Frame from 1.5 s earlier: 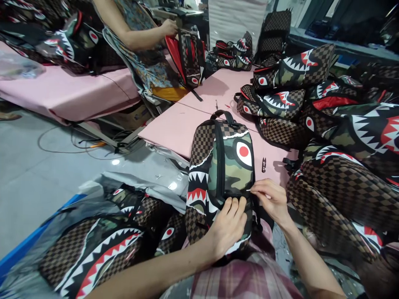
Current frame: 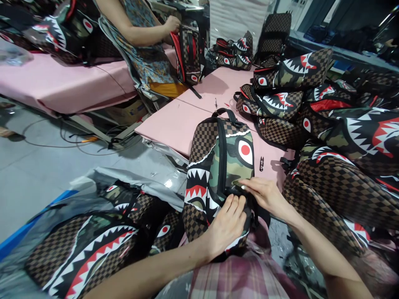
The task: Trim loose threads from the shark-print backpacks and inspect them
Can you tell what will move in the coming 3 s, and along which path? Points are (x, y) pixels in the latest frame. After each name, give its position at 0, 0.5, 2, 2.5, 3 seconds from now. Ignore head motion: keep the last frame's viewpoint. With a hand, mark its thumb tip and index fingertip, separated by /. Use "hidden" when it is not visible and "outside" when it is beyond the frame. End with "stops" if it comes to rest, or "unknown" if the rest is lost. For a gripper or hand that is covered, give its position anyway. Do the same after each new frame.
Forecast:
shark-print checkered and camo backpack: (219, 181) (219, 182) (190, 182) (190, 174) (221, 104)
small black thread snips: (262, 164) (262, 164) (262, 164) (262, 164) (278, 162)
left hand: (239, 218)/(240, 214) (239, 218)/(238, 215) (174, 190)/(169, 188) (163, 168)/(155, 170) (187, 133)/(190, 134)
right hand: (247, 187)/(239, 183) (234, 189)/(236, 192) (242, 185)/(239, 185) (256, 174)/(254, 170) (277, 157)/(276, 163)

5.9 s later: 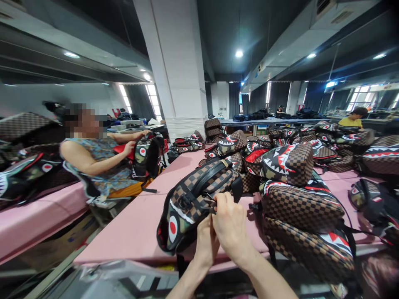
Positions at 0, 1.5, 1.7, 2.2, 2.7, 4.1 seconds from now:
shark-print checkered and camo backpack: (198, 203) (188, 200) (179, 203) (181, 202) (177, 207) (190, 203)
small black thread snips: (213, 204) (224, 173) (220, 169) (217, 159) (193, 149) (232, 160)
left hand: (223, 220)/(220, 228) (201, 196)/(202, 184) (185, 198)/(187, 187) (181, 197)/(186, 169) (184, 202)/(190, 184) (189, 185)/(188, 182)
right hand: (220, 207)/(213, 200) (228, 175)/(225, 173) (209, 166)/(210, 167) (204, 159)/(200, 160) (179, 160)/(179, 165) (220, 162)/(221, 165)

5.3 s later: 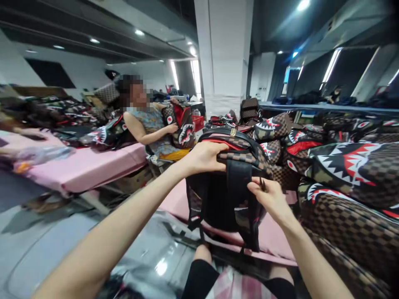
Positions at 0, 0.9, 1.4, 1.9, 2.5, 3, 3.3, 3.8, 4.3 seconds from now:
shark-print checkered and camo backpack: (228, 184) (231, 169) (223, 181) (227, 185) (229, 186) (236, 260) (238, 253) (238, 249) (234, 252)
small black thread snips: (262, 184) (274, 162) (266, 178) (269, 173) (273, 188) (290, 176) (260, 219) (260, 216) (222, 258)
left hand: (227, 163)/(231, 154) (255, 227)/(238, 239) (250, 173)/(249, 173) unknown
right hand: (249, 186)/(250, 194) (253, 167)/(256, 162) (249, 178)/(251, 176) (251, 175)/(255, 173) (258, 184)/(263, 190) (271, 169)/(273, 175) (252, 217)/(252, 218) (255, 217)/(257, 211) (222, 253)/(217, 257)

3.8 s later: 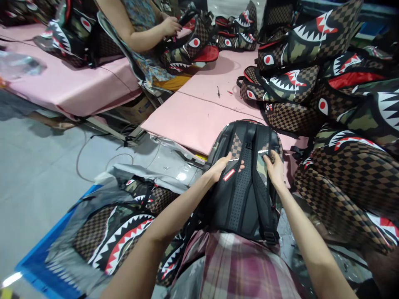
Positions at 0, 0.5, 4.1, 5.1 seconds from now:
shark-print checkered and camo backpack: (244, 179) (242, 181) (251, 161) (248, 175)
small black thread snips: (271, 156) (231, 183) hidden hidden
left hand: (231, 154)/(242, 162) (229, 159)/(240, 167) (286, 120)/(274, 123) (219, 174)/(223, 156)
right hand: (265, 157)/(269, 151) (231, 180)/(226, 182) (293, 155)/(282, 162) (290, 159)/(283, 160)

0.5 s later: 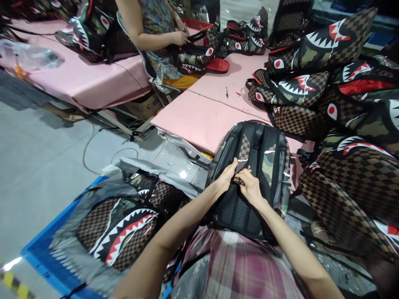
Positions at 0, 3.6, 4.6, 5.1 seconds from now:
shark-print checkered and camo backpack: (249, 179) (258, 160) (255, 174) (250, 172)
left hand: (238, 156)/(248, 165) (295, 122)/(282, 125) (227, 171)/(232, 153) (219, 123)/(226, 128)
right hand: (238, 177)/(234, 179) (301, 157)/(289, 163) (297, 161)/(289, 161) (296, 159)/(285, 161)

